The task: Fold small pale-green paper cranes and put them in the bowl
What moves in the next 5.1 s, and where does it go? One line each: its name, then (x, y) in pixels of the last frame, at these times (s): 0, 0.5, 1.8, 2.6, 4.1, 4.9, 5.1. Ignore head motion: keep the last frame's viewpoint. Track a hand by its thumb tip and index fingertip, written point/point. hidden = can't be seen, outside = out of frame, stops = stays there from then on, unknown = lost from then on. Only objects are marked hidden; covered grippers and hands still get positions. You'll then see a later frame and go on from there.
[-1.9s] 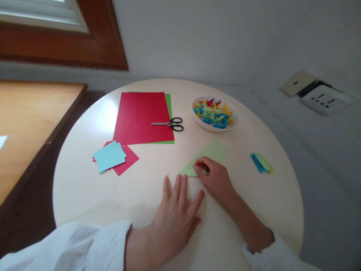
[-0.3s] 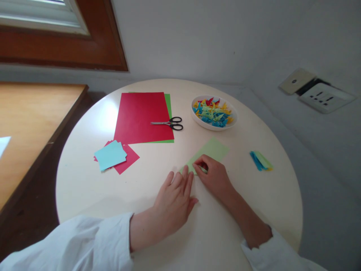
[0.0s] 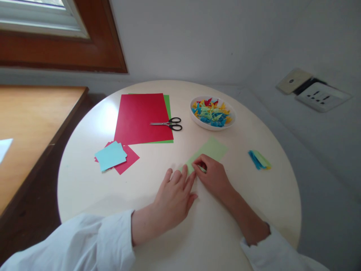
pale-green sheet of paper: (205, 154) (208, 156) (209, 160) (209, 160) (209, 160) (206, 166) (204, 167)
left hand: (196, 193)/(194, 173) (195, 192)/(198, 174) (190, 197)/(191, 174) (192, 198)/(190, 175) (200, 200)/(196, 176) (191, 179)/(191, 168) (192, 181)/(187, 166)
right hand: (196, 164)/(195, 167) (203, 168)/(199, 161) (210, 188)/(198, 176) (196, 188)/(189, 169) (209, 190)/(199, 177) (204, 184)/(209, 165) (203, 184)/(204, 167)

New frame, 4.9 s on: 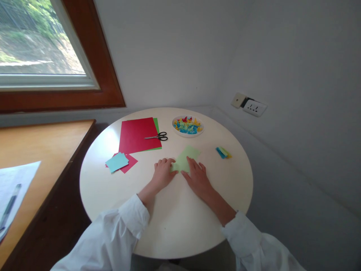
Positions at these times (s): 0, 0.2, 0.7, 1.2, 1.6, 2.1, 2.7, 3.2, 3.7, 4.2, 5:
pale-green sheet of paper: (184, 160) (183, 160) (182, 160) (181, 157) (180, 155) (180, 187) (176, 158) stops
left hand: (175, 170)/(175, 163) (176, 171)/(172, 162) (173, 168)/(174, 168) (177, 164)/(175, 163) (169, 167)/(173, 165) (166, 177)/(171, 176) (170, 169)/(166, 175) (170, 169)/(165, 174) (169, 170)/(165, 173) stops
right hand: (183, 170)/(186, 158) (183, 170)/(183, 159) (186, 169)/(186, 158) (187, 161)/(186, 160) (182, 168)/(181, 165) (183, 175)/(178, 176) (181, 166)/(183, 171) stops

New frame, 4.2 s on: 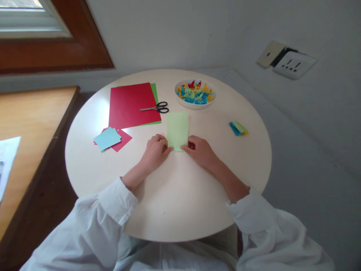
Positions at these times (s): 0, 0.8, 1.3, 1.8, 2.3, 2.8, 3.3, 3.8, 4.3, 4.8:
left hand: (170, 148)/(166, 152) (170, 148)/(167, 151) (171, 152)/(177, 152) (172, 160)/(179, 153) (172, 160)/(180, 152) (173, 162)/(182, 151) (175, 161)/(184, 150) (176, 160)/(186, 150) (176, 159)/(182, 152) (166, 163)/(172, 155)
right hand: (183, 147)/(190, 149) (183, 147)/(191, 150) (183, 147)/(191, 150) (183, 146)/(189, 149) (183, 146)/(188, 149) (184, 143)/(189, 149) (184, 145)/(188, 147) (187, 139)/(186, 141) (184, 145)/(181, 142) (184, 145)/(181, 141)

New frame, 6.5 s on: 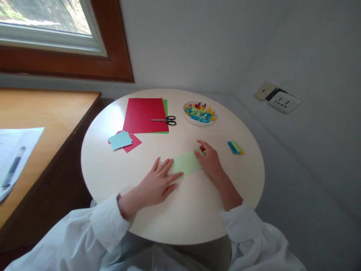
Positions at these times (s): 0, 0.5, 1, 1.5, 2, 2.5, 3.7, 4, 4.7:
pale-green sheet of paper: (186, 163) (186, 165) (187, 166) (186, 166) (186, 166) (186, 167) (185, 168) (185, 169) (182, 171)
left hand: (175, 186)/(183, 174) (175, 185)/(183, 175) (174, 185)/(183, 176) (174, 185)/(182, 177) (175, 185)/(183, 177) (174, 185)/(184, 176) (168, 185)/(180, 177) (166, 183)/(178, 179) (164, 186)/(176, 183)
right hand: (196, 151)/(196, 141) (191, 156)/(188, 146) (193, 156)/(191, 160) (191, 158)/(187, 158) (190, 157)/(186, 158) (189, 158)/(187, 159) (189, 159)/(188, 159) (189, 159)/(187, 159) (179, 165)/(178, 167)

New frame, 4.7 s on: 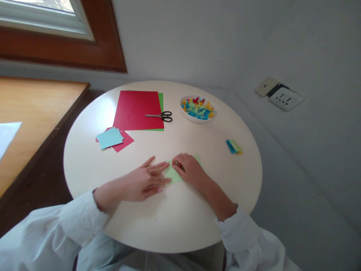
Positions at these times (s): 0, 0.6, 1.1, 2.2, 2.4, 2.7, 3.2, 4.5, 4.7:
pale-green sheet of paper: (178, 172) (178, 172) (185, 165) (176, 171) (176, 170) (176, 170) (172, 163) (178, 150) (172, 148)
left hand: (157, 189)/(171, 185) (159, 192)/(169, 192) (161, 196)/(175, 183) (165, 177)/(172, 167) (168, 179)/(172, 169) (168, 173)/(173, 168) (168, 165)/(173, 162) (176, 142)/(172, 148) (172, 137)/(169, 142)
right hand: (174, 165)/(173, 168) (173, 164)/(172, 167) (173, 169)/(167, 168) (179, 182)/(177, 163) (178, 181)/(176, 164) (177, 181)/(173, 166) (181, 165)/(173, 161) (184, 131)/(185, 134) (186, 132)/(185, 135)

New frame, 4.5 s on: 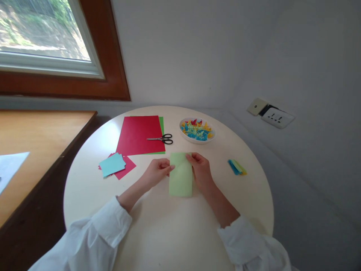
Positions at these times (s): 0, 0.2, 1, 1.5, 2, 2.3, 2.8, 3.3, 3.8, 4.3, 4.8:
pale-green sheet of paper: (180, 175) (174, 172) (171, 172) (171, 171) (169, 178) (169, 179) (170, 180) (168, 181) (164, 178) (173, 177) (174, 192)
left hand: (178, 166)/(174, 172) (174, 161)/(171, 166) (171, 159)/(169, 154) (172, 164)/(169, 152) (173, 161)/(170, 157) (168, 155)/(171, 159) (169, 156)/(170, 163) (170, 156)/(166, 166) (167, 154)/(164, 164) (168, 156)/(167, 164) (172, 165)/(170, 166)
right hand: (185, 155)/(186, 158) (187, 155)/(186, 158) (183, 159)/(183, 155) (183, 159)/(183, 154) (178, 164)/(178, 157) (178, 165)/(176, 158) (178, 165)/(176, 159) (179, 167)/(179, 164) (176, 168)/(180, 170) (181, 162)/(186, 155) (176, 171)/(180, 163)

